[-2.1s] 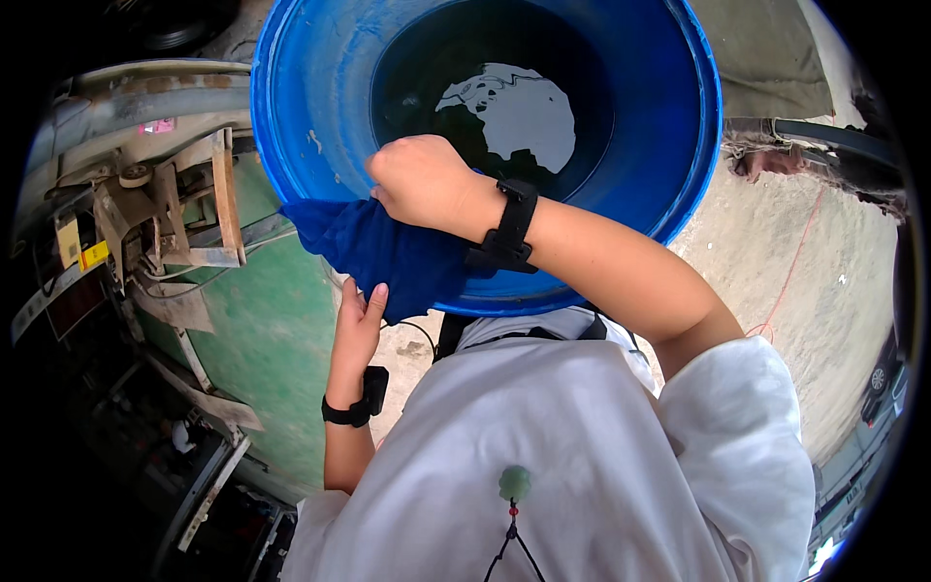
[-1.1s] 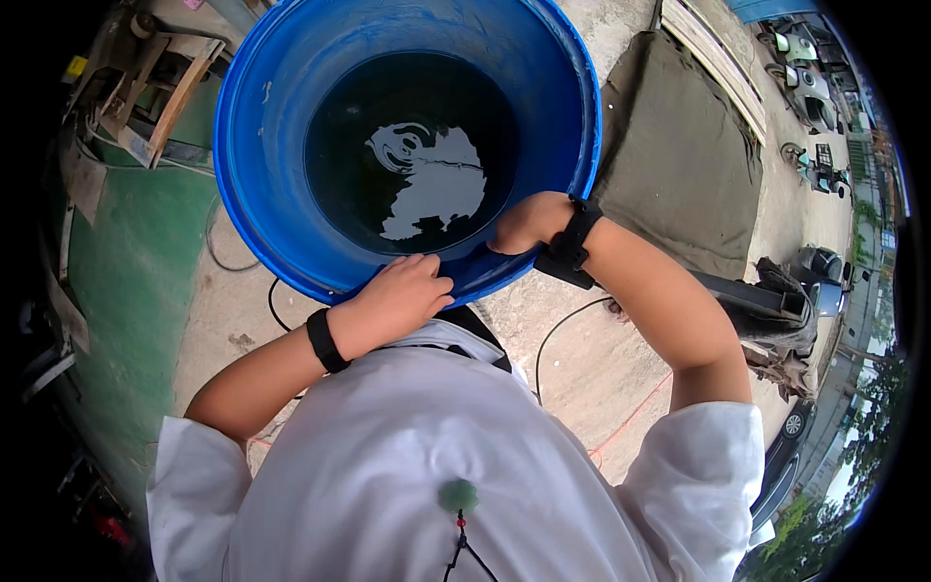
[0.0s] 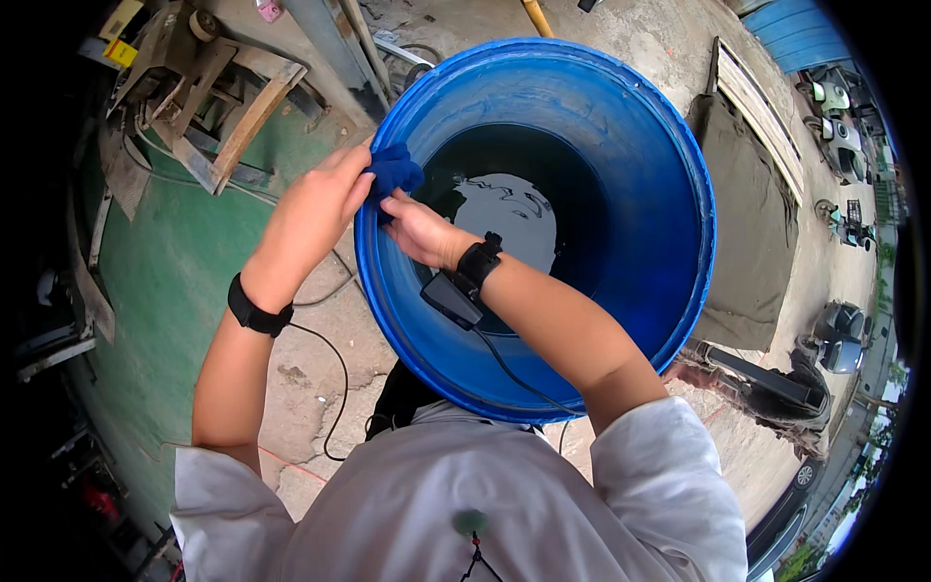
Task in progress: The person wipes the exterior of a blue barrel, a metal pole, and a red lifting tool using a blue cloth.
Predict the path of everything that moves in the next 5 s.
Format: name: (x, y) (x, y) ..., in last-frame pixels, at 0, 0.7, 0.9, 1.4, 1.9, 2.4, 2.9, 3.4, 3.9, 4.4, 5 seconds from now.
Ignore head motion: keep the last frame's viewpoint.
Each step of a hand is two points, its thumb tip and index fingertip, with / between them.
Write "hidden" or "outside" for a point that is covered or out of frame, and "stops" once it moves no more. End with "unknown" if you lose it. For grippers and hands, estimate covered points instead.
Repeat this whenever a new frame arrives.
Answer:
blue cloth: (393, 172) (629, 117) (641, 124) (446, 108) (397, 212) (582, 100) (660, 239) (643, 138) (680, 228) (654, 242) (548, 95)
left hand: (368, 180)/(359, 167) (623, 94)/(629, 94) (616, 80)/(619, 79) (412, 143)/(412, 135) (395, 245)/(391, 246) (556, 103)/(559, 101) (645, 235)/(647, 234) (649, 119)/(643, 118) (665, 216)/(672, 212) (644, 227)/(646, 226) (499, 107)/(500, 107)
right hand: (379, 199)/(367, 185) (630, 113)/(623, 94) (631, 111)/(634, 107) (410, 121)/(396, 112) (381, 235)/(372, 232) (564, 98)/(557, 91) (655, 227)/(646, 209) (654, 127)/(645, 111) (684, 230)/(679, 213) (664, 240)/(652, 233) (518, 99)/(526, 102)

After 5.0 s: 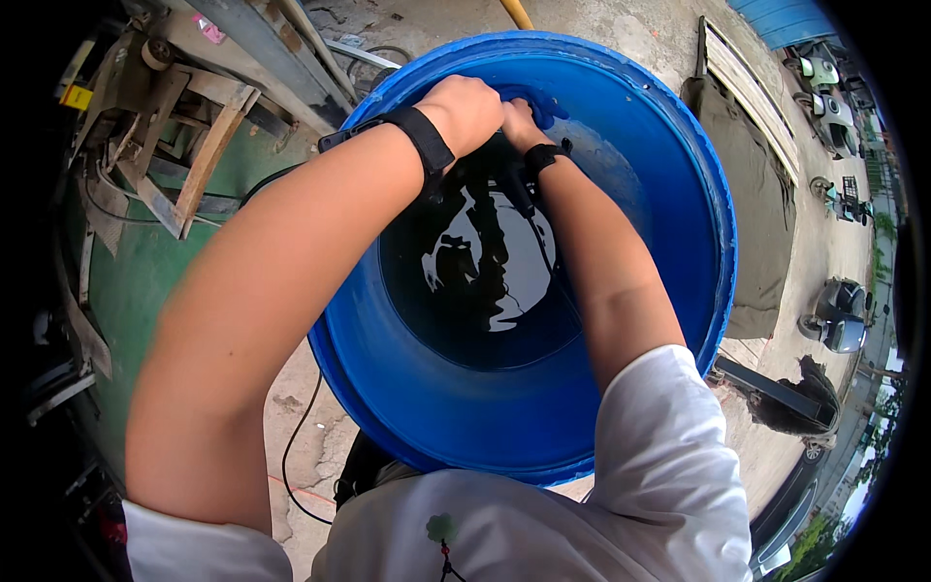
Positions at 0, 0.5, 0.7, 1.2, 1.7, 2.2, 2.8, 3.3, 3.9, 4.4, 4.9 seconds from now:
blue cloth: (529, 102) (373, 233) (363, 305) (381, 145) (347, 317) (355, 391) (376, 402) (469, 412) (526, 447) (434, 465) (375, 458)
left hand: (471, 125)/(472, 124) (358, 303)/(356, 302) (345, 405)/(344, 401) (334, 229)/(325, 221) (313, 387)/(308, 384) (371, 404)/(380, 383) (346, 396)/(338, 376) (475, 411)/(453, 378) (485, 430)/(481, 427) (397, 452)/(386, 452) (348, 445)/(339, 434)
right hand: (495, 106)/(504, 108) (350, 273)/(352, 273) (342, 320)/(347, 320) (435, 97)/(396, 90) (345, 273)/(334, 277) (386, 424)/(396, 396) (403, 445)/(410, 414) (496, 450)/(486, 440) (546, 481)/(548, 485) (470, 479)/(474, 479) (411, 474)/(414, 475)

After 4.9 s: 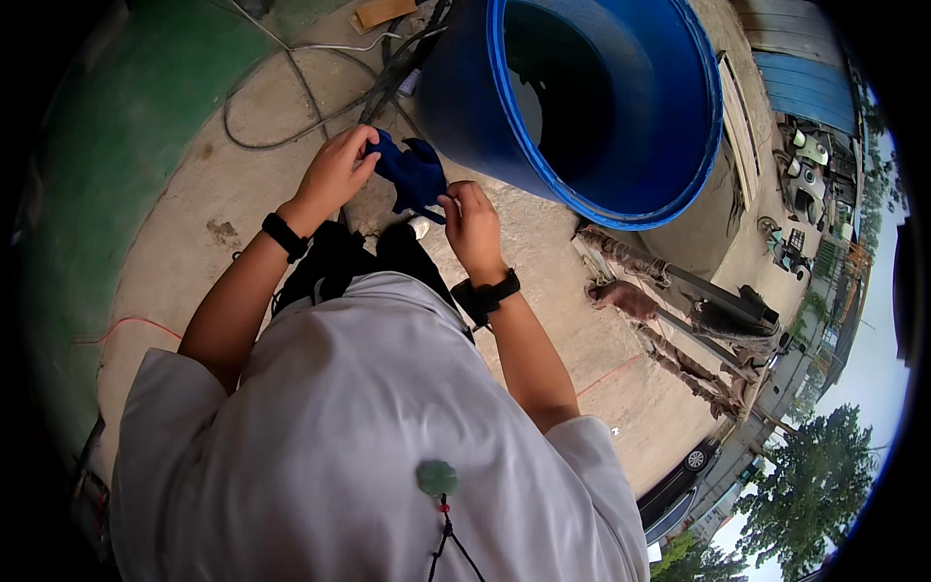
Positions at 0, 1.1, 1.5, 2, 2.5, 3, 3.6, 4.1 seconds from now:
blue cloth: (410, 173) (489, 47) (499, 26) (512, 132) (505, 100) (508, 14) (495, 73) (498, 66)
left hand: (377, 159)/(376, 140) (521, 94)/(504, 48) (485, 16)/(482, 3) (512, 141)/(486, 113) (502, 86)/(508, 92) (538, 6)/(522, 20) (524, 68)/(511, 86) (525, 30)/(510, 46)
right hand: (447, 200)/(455, 198) (509, 147)/(532, 114) (478, 85)/(514, 50) (554, 198)/(547, 159) (522, 142)/(520, 96) (504, 38)/(529, 25) (524, 147)/(534, 132) (499, 97)/(518, 88)

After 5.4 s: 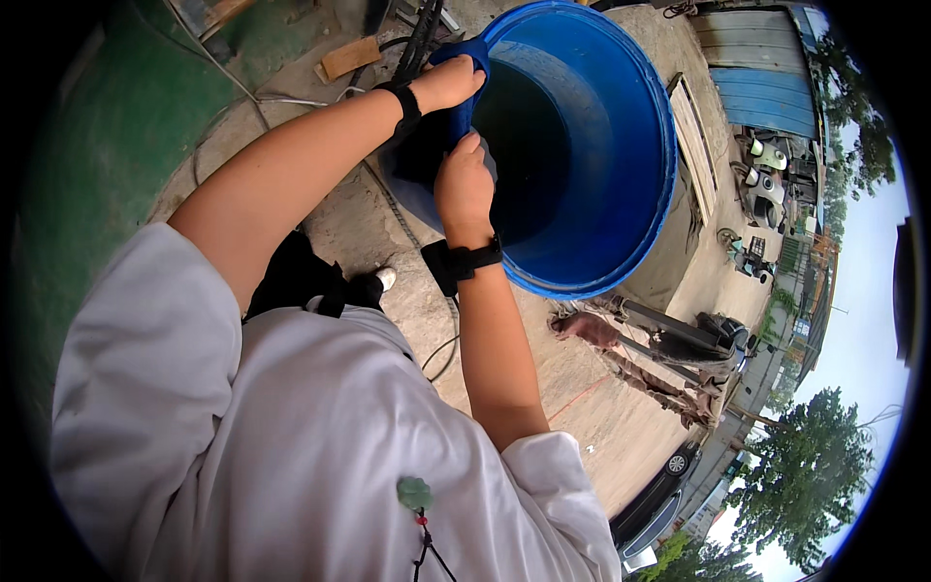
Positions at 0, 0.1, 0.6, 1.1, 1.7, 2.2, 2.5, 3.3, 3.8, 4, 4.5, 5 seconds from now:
blue cloth: (448, 113) (449, 146) (460, 201) (453, 146) (446, 95) (442, 164) (462, 211) (446, 113) (449, 124) (438, 116) (445, 117) (458, 118)
left hand: (487, 74)/(461, 81) (477, 98)/(456, 109) (492, 209)/(481, 224) (488, 106)/(465, 107) (509, 42)/(507, 40) (458, 121)/(433, 131) (463, 162)/(445, 178) (486, 93)/(468, 84) (485, 91)/(466, 86) (468, 94)/(450, 93) (475, 73)/(456, 68) (493, 129)/(476, 126)
right hand: (456, 159)/(471, 141) (461, 191)/(478, 173) (507, 268)/(515, 248) (453, 160)/(479, 134) (454, 80)/(481, 60) (463, 217)/(472, 202) (479, 245)/(487, 231) (460, 167)/(467, 157) (458, 146)/(466, 139) (447, 138)/(454, 131) (454, 181)/(461, 165) (450, 154)/(478, 144)

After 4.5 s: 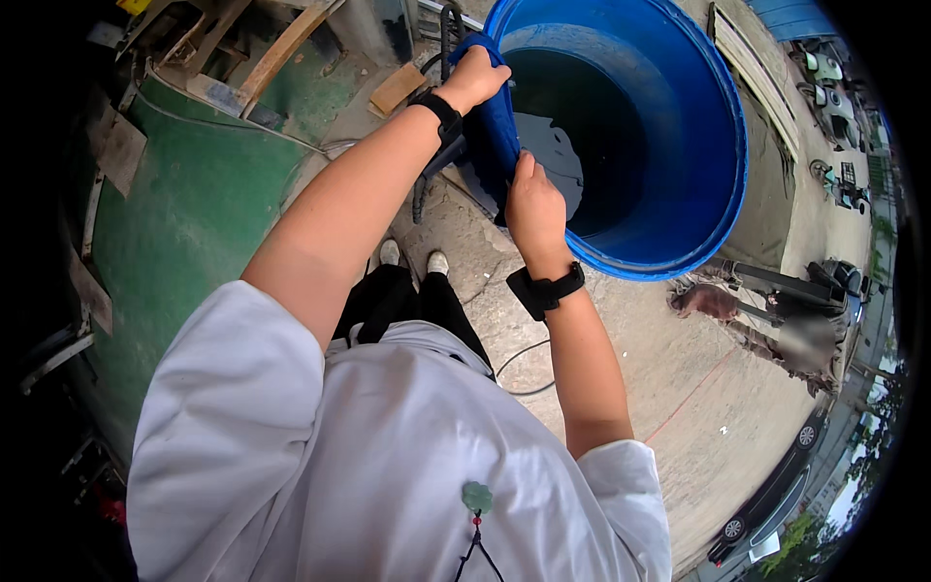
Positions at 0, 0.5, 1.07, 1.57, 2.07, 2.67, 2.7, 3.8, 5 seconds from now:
blue cloth: (492, 124) (504, 121) (521, 41) (512, 36) (527, 174) (506, 139) (501, 126) (480, 180) (309, 383)
left hand: (505, 71)/(487, 72) (541, 122)/(525, 123) (573, 45)/(572, 33) (562, 51)/(556, 44) (548, 149)/(532, 138) (547, 137)/(528, 127) (548, 129)/(529, 121) (462, 172)/(476, 183) (321, 403)/(321, 401)
right hand: (520, 184)/(521, 166) (507, 159)/(531, 141) (511, 73)/(528, 47) (501, 79)/(528, 58) (563, 227)/(572, 214) (526, 185)/(554, 158) (525, 179)/(550, 149) (482, 185)/(481, 174) (290, 353)/(289, 363)

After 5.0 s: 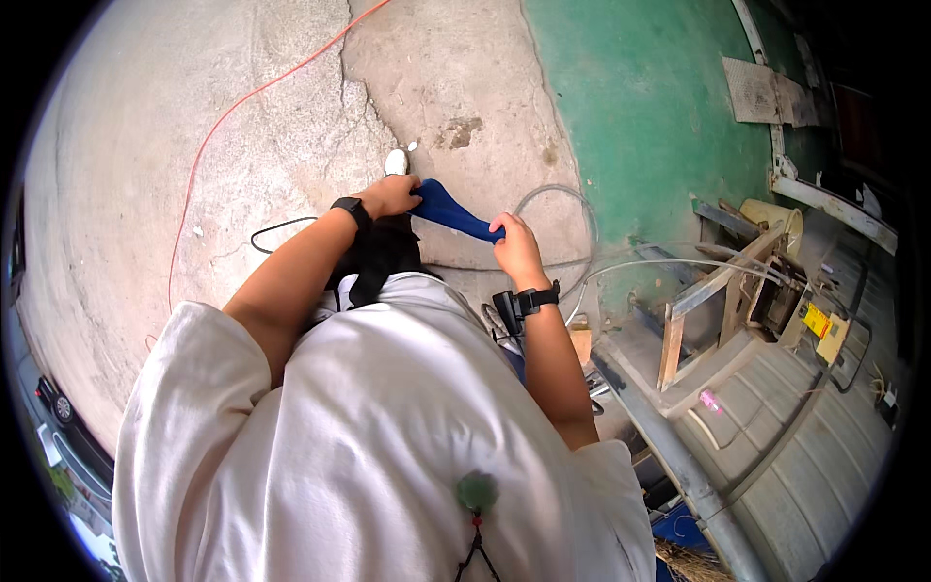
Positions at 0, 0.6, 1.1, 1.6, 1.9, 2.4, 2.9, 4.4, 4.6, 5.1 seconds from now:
blue cloth: (454, 214) outside hidden hidden hidden hidden hidden hidden hidden hidden
right hand: (505, 237)/(497, 226) outside unknown

